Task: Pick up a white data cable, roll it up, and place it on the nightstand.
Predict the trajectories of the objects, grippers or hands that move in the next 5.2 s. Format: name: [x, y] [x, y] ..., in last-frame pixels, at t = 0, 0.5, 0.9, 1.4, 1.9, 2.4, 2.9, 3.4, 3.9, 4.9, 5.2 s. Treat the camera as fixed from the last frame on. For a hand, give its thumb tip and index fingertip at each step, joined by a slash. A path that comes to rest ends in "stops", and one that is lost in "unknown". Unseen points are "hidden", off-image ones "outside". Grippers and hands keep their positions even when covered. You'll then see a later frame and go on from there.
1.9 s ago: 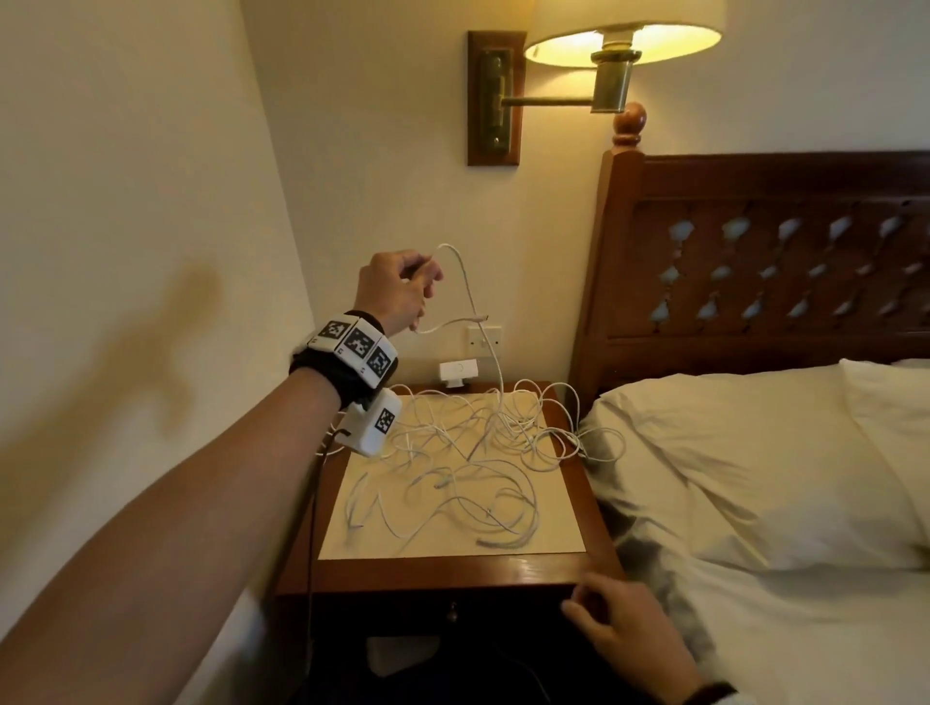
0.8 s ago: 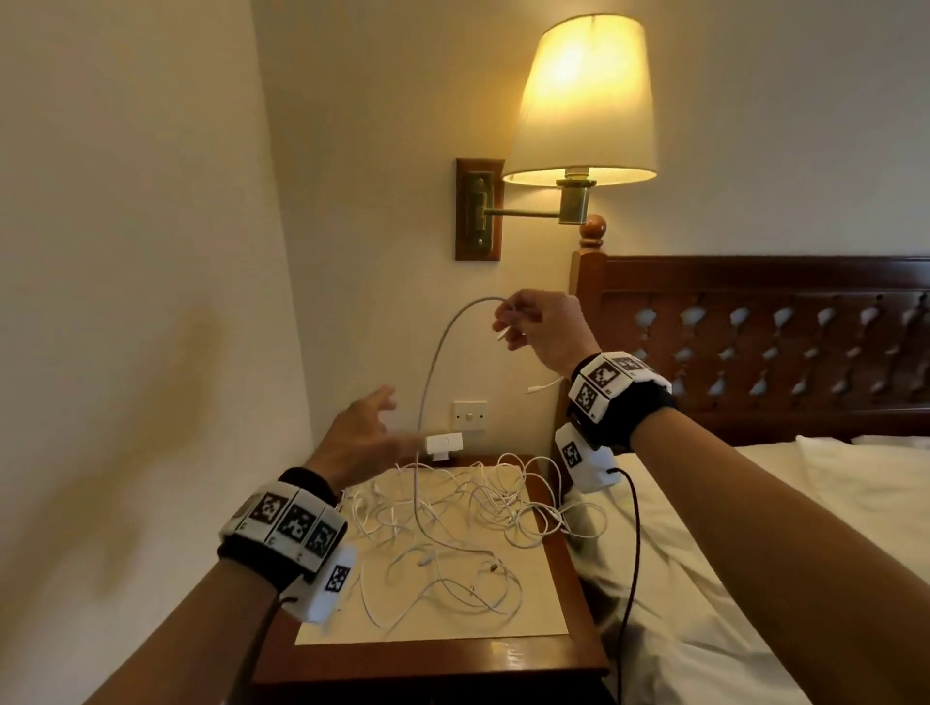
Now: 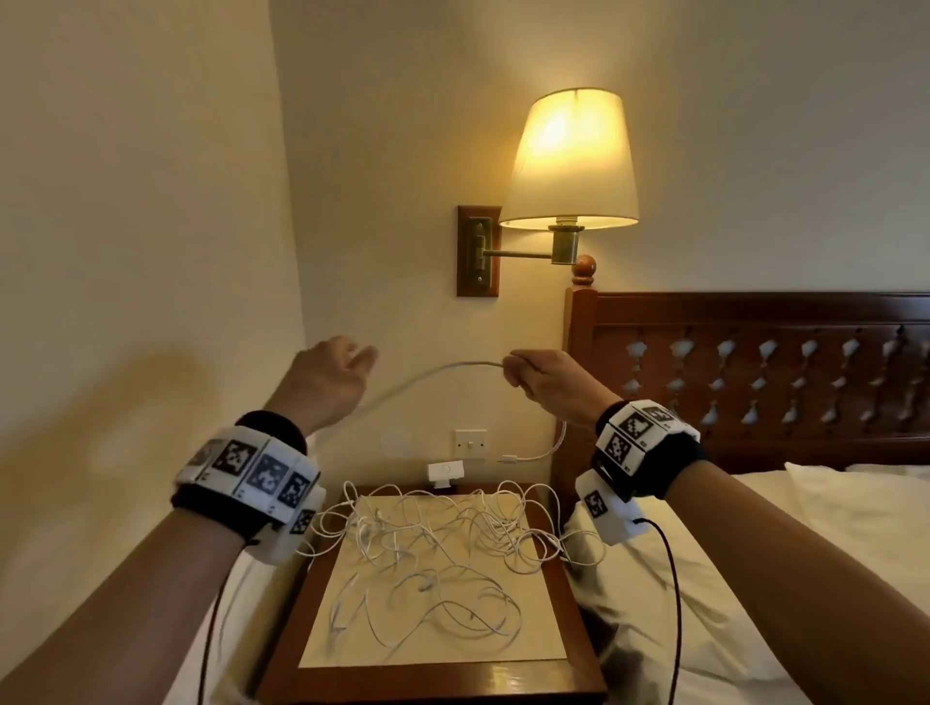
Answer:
white data cable: [400, 387] [412, 345] [407, 355] [430, 401] [390, 395] [448, 377] [424, 414] [426, 372] [459, 430] [436, 367] [435, 387]
left hand: [376, 349]/[364, 353] [383, 337]/[389, 359] [390, 359]/[407, 379] [442, 365]/[442, 366] [313, 362]/[322, 373] [407, 331]/[409, 352] [362, 409]/[352, 448] [412, 369]/[418, 388] [481, 385]/[488, 392] [420, 358]/[422, 377] [419, 402]/[424, 424]
right hand: [507, 356]/[513, 387] [498, 350]/[511, 384] [528, 357]/[511, 372] [521, 359]/[527, 333] [475, 397]/[453, 416] [468, 342]/[462, 343] [525, 387]/[518, 388] [500, 371]/[500, 374] [491, 354]/[489, 359] [500, 402]/[468, 410] [524, 367]/[508, 359]

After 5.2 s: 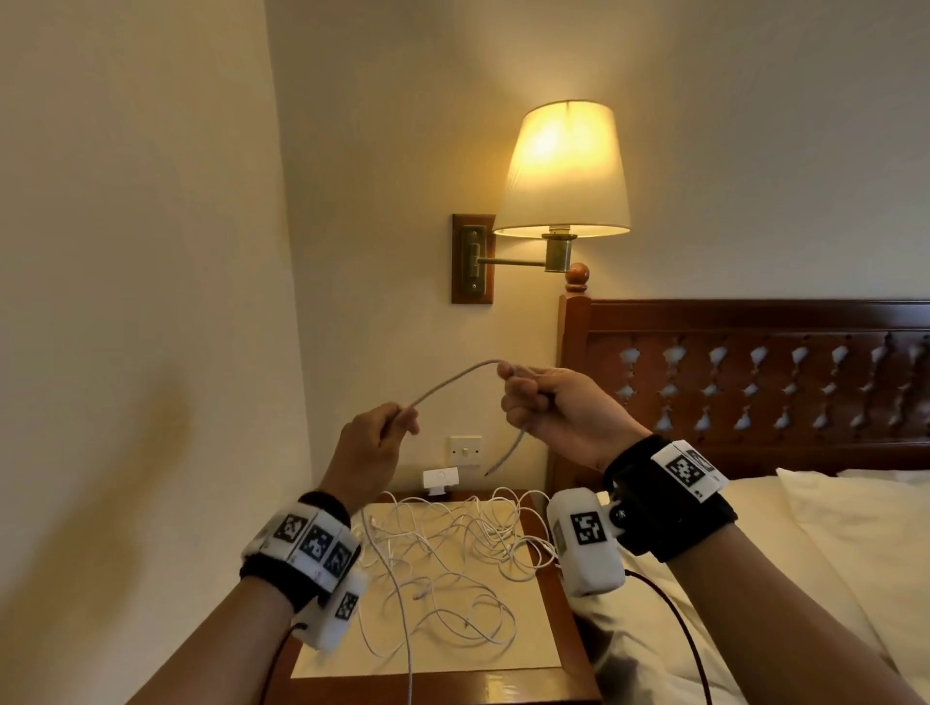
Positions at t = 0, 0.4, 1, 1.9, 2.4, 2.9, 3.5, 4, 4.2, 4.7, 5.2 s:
white data cable: [429, 394] [513, 466] [489, 409] [482, 393] [509, 428] [500, 432] [503, 404] [498, 423] [499, 438] [478, 445] [481, 440]
left hand: [412, 409]/[417, 431] [506, 515]/[470, 554] [479, 367]/[475, 391] [422, 451]/[432, 477] [525, 469]/[500, 505] [489, 397]/[461, 410] [413, 452]/[416, 479] [504, 442]/[491, 463] [494, 413]/[487, 422] [471, 406]/[479, 425] [467, 399]/[479, 436]
right hand: [516, 374]/[500, 367] [528, 369]/[502, 378] [502, 390]/[474, 408] [533, 360]/[528, 366] [501, 371]/[482, 392] [494, 398]/[474, 425] [536, 375]/[527, 380] [496, 385]/[479, 412] [490, 393]/[465, 414] [489, 401]/[473, 431] [493, 392]/[478, 419]

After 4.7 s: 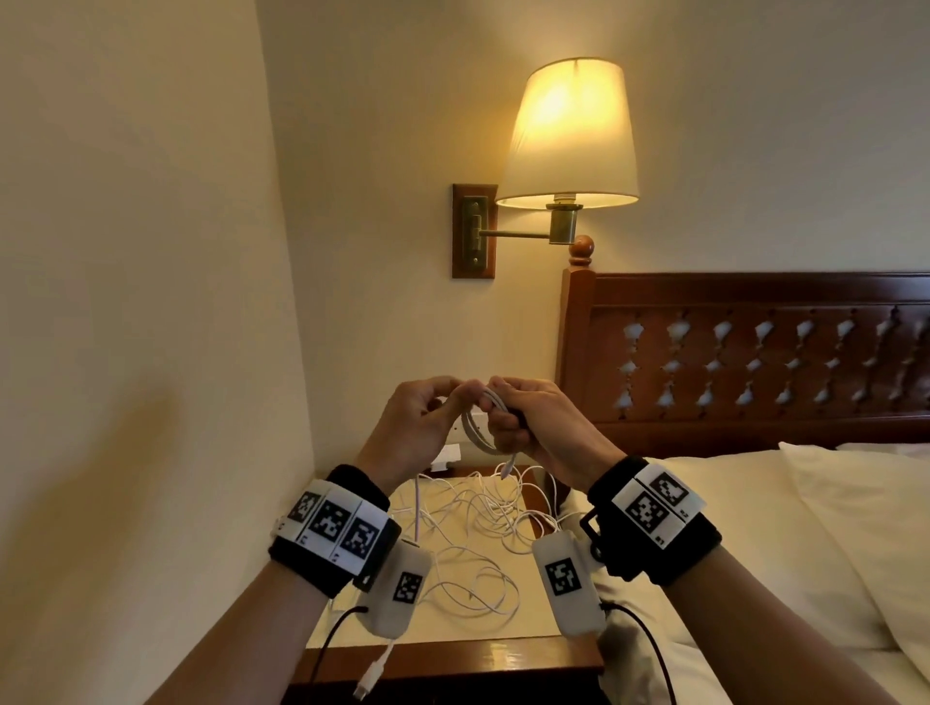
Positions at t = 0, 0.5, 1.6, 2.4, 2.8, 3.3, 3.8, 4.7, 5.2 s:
white data cable: [485, 420] [489, 415] [478, 406] [454, 399] [473, 393] [498, 390] [495, 399] [505, 387] [493, 397]
left hand: [479, 380]/[486, 400] [474, 373]/[487, 411] [461, 367]/[469, 402] [430, 354]/[441, 386] [445, 363]/[461, 397] [447, 395]/[449, 430] [505, 435]/[491, 452] [431, 434]/[443, 441] [455, 385]/[469, 394]
right hand: [497, 375]/[481, 406] [500, 366]/[486, 394] [485, 407]/[498, 413] [487, 451]/[478, 414] [506, 379]/[479, 395] [527, 356]/[508, 369] [502, 373]/[484, 392] [530, 348]/[519, 369] [514, 363]/[509, 382]

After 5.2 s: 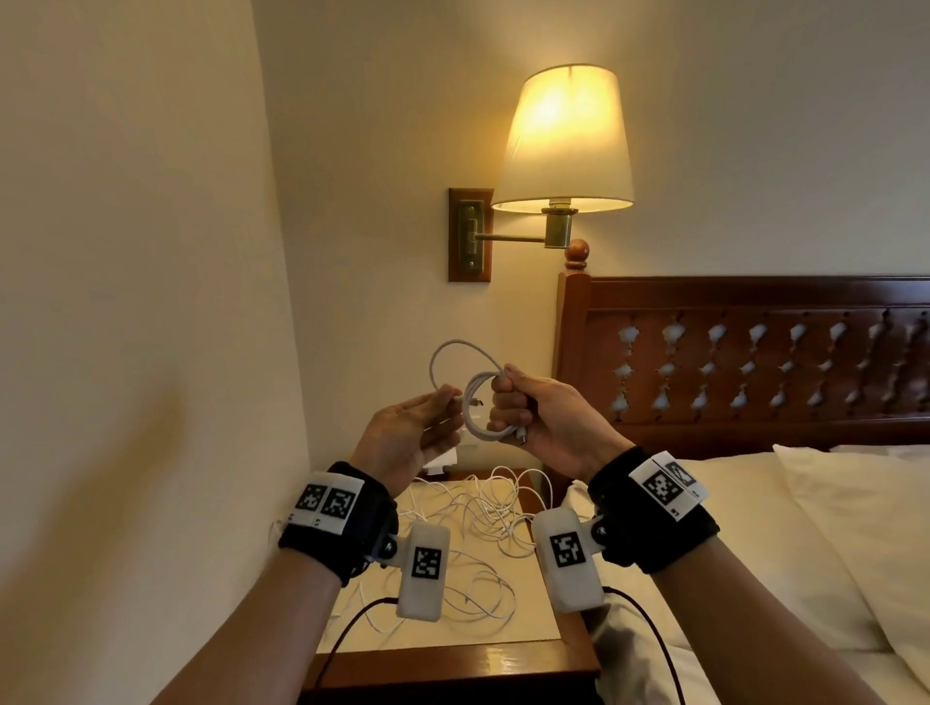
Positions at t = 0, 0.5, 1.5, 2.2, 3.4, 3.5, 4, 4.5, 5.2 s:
white data cable: [488, 401] [487, 400] [471, 409] [454, 380] [474, 386] [480, 395] [473, 399] [467, 396] [470, 405]
left hand: [451, 389]/[464, 398] [487, 410]/[488, 405] [467, 351]/[471, 396] [427, 346]/[445, 378] [446, 355]/[462, 384] [453, 364]/[465, 392] [451, 362]/[465, 395] [446, 360]/[467, 385] [454, 364]/[460, 401]
right hand: [509, 367]/[505, 386] [509, 361]/[500, 385] [479, 354]/[466, 384] [472, 438]/[463, 426] [500, 417]/[486, 413] [502, 414]/[486, 406] [479, 389]/[478, 365] [479, 391]/[464, 381] [497, 387]/[487, 396]

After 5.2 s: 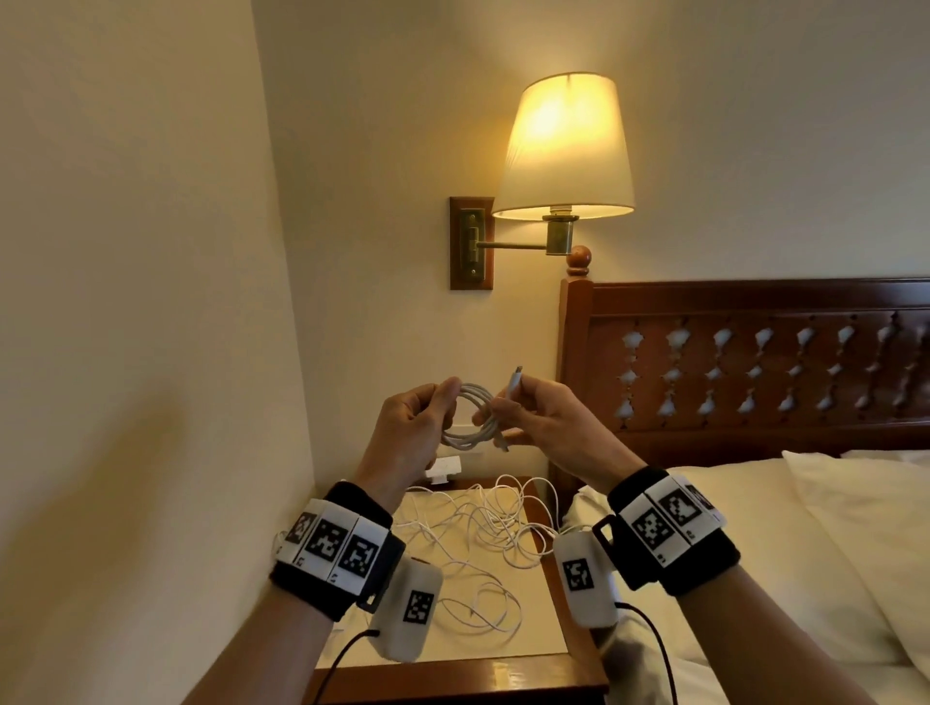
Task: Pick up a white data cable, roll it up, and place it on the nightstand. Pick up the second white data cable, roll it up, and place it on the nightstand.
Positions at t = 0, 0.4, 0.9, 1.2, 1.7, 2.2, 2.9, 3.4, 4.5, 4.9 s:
white data cable: [471, 416] [481, 438] [489, 427] [485, 437] [487, 443] [513, 510] [559, 623] [552, 633] stops
white data cable: [456, 608] [456, 608] [456, 608] [456, 608] [456, 608] [456, 608] [456, 608] [456, 608] [455, 398] [394, 275]
left hand: [454, 375]/[461, 412] [470, 397]/[474, 434] [478, 425]/[485, 438] [469, 431]/[475, 445] [468, 433]/[470, 441] [504, 510]/[508, 518] [553, 626]/[554, 647] [544, 620]/[532, 631] [445, 367]/[448, 358] [390, 304]/[394, 319]
right hand: [498, 397]/[488, 406] [493, 422]/[479, 437] [500, 432]/[495, 435] [503, 474]/[484, 451] [518, 464]/[493, 456] [523, 509]/[519, 495] outside outside [489, 407]/[501, 359] [491, 326]/[493, 358]

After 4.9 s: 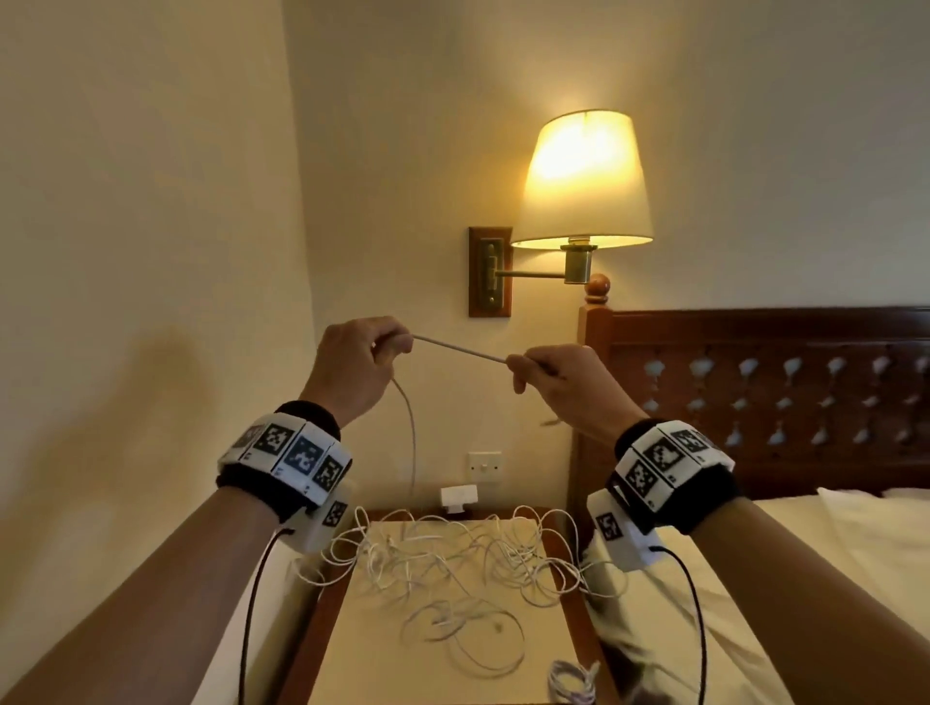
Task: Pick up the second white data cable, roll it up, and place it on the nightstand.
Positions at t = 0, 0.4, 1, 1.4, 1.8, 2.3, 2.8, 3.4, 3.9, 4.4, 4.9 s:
white data cable: [421, 340] [427, 340] [376, 392] [437, 430] [412, 388] [458, 378] [411, 376] [432, 357] [512, 411] [504, 387] [482, 409]
left hand: [410, 336]/[413, 351] [421, 343]/[429, 359] [335, 356]/[334, 373] [433, 361]/[444, 386] [391, 364]/[389, 399] [475, 369]/[486, 387] [390, 391]/[390, 397] [415, 344]/[424, 376] [465, 503]/[460, 541] [487, 339]/[480, 380] [473, 378]/[469, 416]
right hand: [511, 359]/[512, 391] [553, 350]/[541, 366] [482, 381]/[487, 423] [460, 372]/[470, 412] [509, 374]/[526, 412] [487, 338]/[477, 344] [541, 353]/[518, 379] [519, 371]/[520, 400] [590, 324]/[573, 337] [520, 368]/[494, 398] [518, 375]/[507, 391]

